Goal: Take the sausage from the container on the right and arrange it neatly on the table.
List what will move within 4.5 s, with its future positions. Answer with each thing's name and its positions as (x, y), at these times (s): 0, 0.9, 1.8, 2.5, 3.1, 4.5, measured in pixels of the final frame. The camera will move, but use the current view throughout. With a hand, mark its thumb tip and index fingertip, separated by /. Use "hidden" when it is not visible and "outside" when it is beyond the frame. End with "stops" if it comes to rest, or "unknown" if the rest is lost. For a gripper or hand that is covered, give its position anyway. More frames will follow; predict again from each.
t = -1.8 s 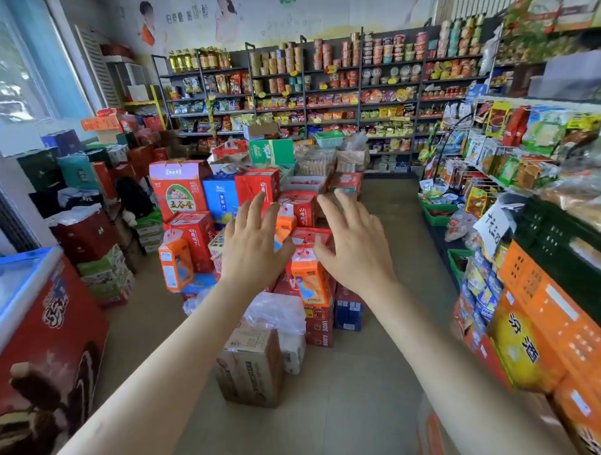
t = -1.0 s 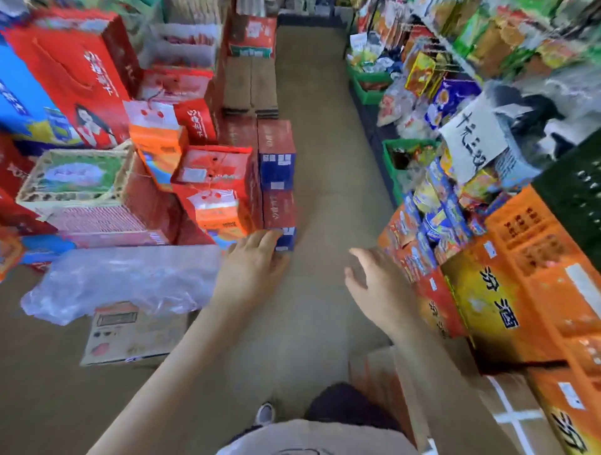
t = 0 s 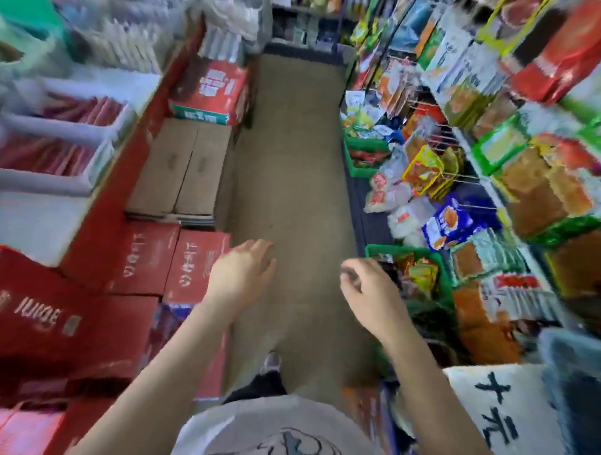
red sausage stick: hidden hidden (96, 99) (96, 99) (99, 91) (150, 67)
left hand: (273, 256)/(270, 240) (256, 89)/(249, 85) (119, 111)/(94, 113) (110, 119)/(89, 123) (116, 106)/(82, 115) (139, 89)/(126, 93)
right hand: (342, 277)/(342, 269) (292, 80)/(287, 82) (135, 75)/(123, 75) (124, 94)/(105, 88) (108, 90)/(101, 92) (155, 80)/(147, 81)

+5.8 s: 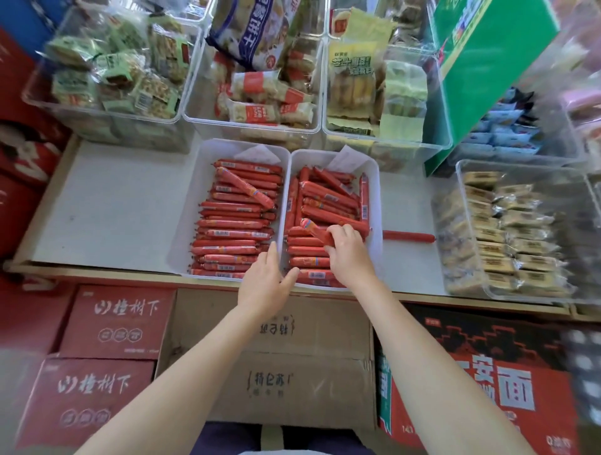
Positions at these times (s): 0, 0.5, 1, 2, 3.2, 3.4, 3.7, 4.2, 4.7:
red sausage stick: (404, 236) (404, 236) (404, 236) (403, 246) (395, 191) stops
red sausage stick: (321, 234) (430, 260) (415, 281) (410, 274) stops
red sausage stick: hidden hidden hidden hidden (350, 222) (411, 220) (405, 261) (405, 272) (405, 272)
left hand: (295, 266)/(271, 239) (378, 287)/(359, 251) (373, 282)/(352, 244) (367, 276)/(345, 241) (313, 303)/(310, 276) (322, 301)/(317, 277) (320, 298)/(316, 274) (294, 292)/(280, 258) (293, 299)/(279, 257)
right hand: (329, 245)/(329, 234) (422, 263)/(415, 251) (399, 280)/(385, 271) (377, 250)/(378, 242) (346, 240)/(347, 230) (412, 236)/(408, 219) (400, 263)/(389, 252) (332, 246)/(326, 240) (319, 262)/(313, 252)

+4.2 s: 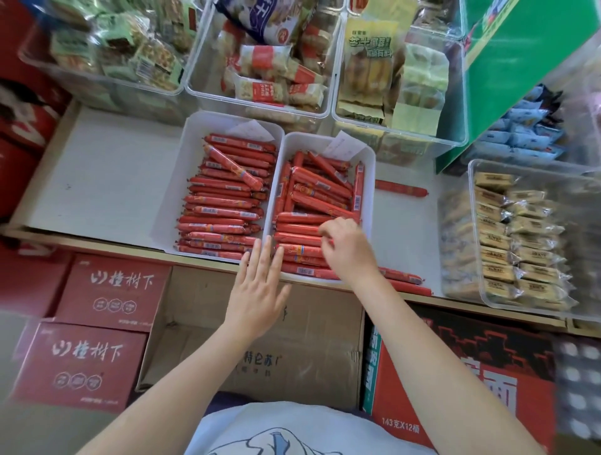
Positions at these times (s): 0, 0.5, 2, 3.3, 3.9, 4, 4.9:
red sausage stick: (310, 240) (310, 237) (401, 196) stops
red sausage stick: hidden hidden (315, 227) (398, 266) stops
red sausage stick: hidden hidden hidden (319, 227) (313, 221) (351, 220) (403, 204)
left hand: (286, 281)/(276, 246) (285, 288)/(275, 245) (299, 276)/(282, 244) (305, 283)/(294, 254) (292, 305)/(303, 276) (296, 304)/(307, 274) (288, 302)/(309, 275)
right hand: (330, 238)/(324, 232) (315, 253)/(310, 243) (361, 227)/(358, 226) (390, 258)/(389, 246) (315, 234)/(315, 226) (351, 215)/(350, 206) (320, 258)/(313, 253)

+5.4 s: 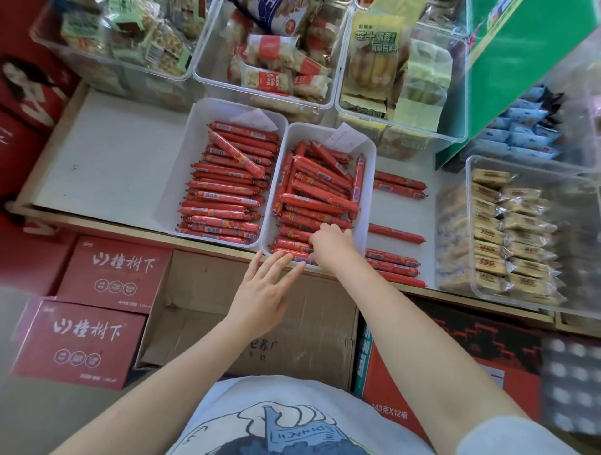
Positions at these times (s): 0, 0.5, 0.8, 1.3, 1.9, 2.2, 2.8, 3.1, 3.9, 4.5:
red sausage stick: (308, 237) (306, 244) (408, 195) (386, 245) stops
red sausage stick: (311, 204) (311, 204) (311, 204) (311, 204) (314, 198) (366, 204) (398, 232) (398, 206) stops
red sausage stick: (325, 195) (325, 195) (325, 195) (325, 195) (325, 195) (325, 195) (325, 195) (325, 195) (336, 175) (394, 240)
right hand: (312, 250)/(315, 242) (309, 250)/(310, 240) (416, 215)/(415, 194) (390, 211)/(381, 226) (296, 199)/(315, 202) (383, 175)/(365, 189) (411, 228)/(405, 233) (395, 209)/(396, 209) (338, 180)/(333, 193) (384, 218)/(387, 224)

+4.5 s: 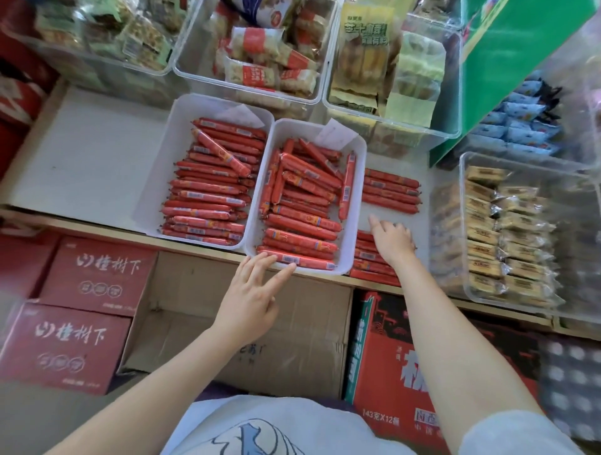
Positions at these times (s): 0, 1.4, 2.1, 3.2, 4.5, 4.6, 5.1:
red sausage stick: (385, 240) (364, 238) (364, 238) hidden hidden hidden hidden
red sausage stick: (306, 218) (392, 209) (392, 218) stops
red sausage stick: (300, 228) (300, 228) (300, 226) (386, 245) hidden hidden hidden
red sausage stick: (300, 241) (300, 241) (300, 241) (300, 241) (386, 187) (395, 203) (394, 260)
left hand: (267, 300)/(290, 263) (276, 267)/(264, 234) (266, 253)/(245, 214) (268, 251)/(247, 217) (302, 276)/(295, 252) (300, 278)/(294, 253) (304, 277)/(296, 249)
right hand: (375, 218)/(379, 223) (374, 192)/(385, 200) (282, 216)/(288, 218) (365, 217)/(372, 224) (378, 176)/(385, 205) (380, 198)/(392, 209) (359, 238)/(370, 223)

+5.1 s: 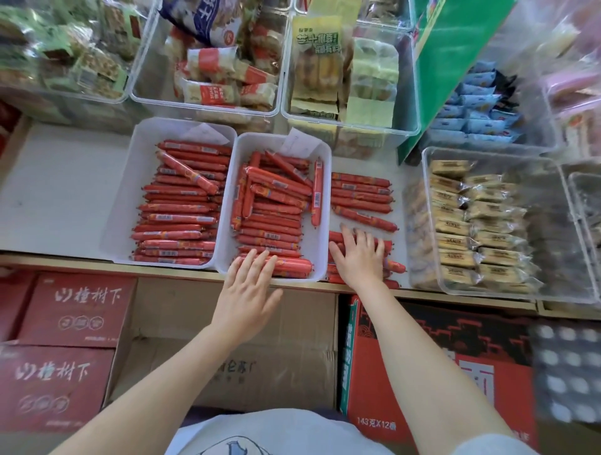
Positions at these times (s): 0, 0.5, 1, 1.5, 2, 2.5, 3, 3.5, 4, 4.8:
red sausage stick: (280, 264) (269, 261) (263, 223) (364, 235) hidden hidden hidden hidden hidden hidden
red sausage stick: (279, 182) (279, 182) (279, 182) (279, 182) (279, 182) (271, 183) (344, 157) (365, 217) hidden hidden
left hand: (278, 287)/(270, 260) (236, 270)/(209, 235) (236, 270)/(210, 234) (298, 279)/(289, 274) (262, 263)/(231, 226) (261, 268)/(229, 225) (288, 275)/(270, 239) (288, 274)/(263, 238) (283, 272)/(260, 236) (282, 273)/(263, 235)
right hand: (334, 242)/(344, 227) (252, 256)/(258, 249) (259, 230)/(254, 224) (343, 228)/(348, 228) (310, 204)/(310, 198) (273, 188)/(278, 177) (348, 172)/(346, 159) (355, 212)/(352, 208) (316, 203)/(315, 189) (320, 214)/(315, 206)

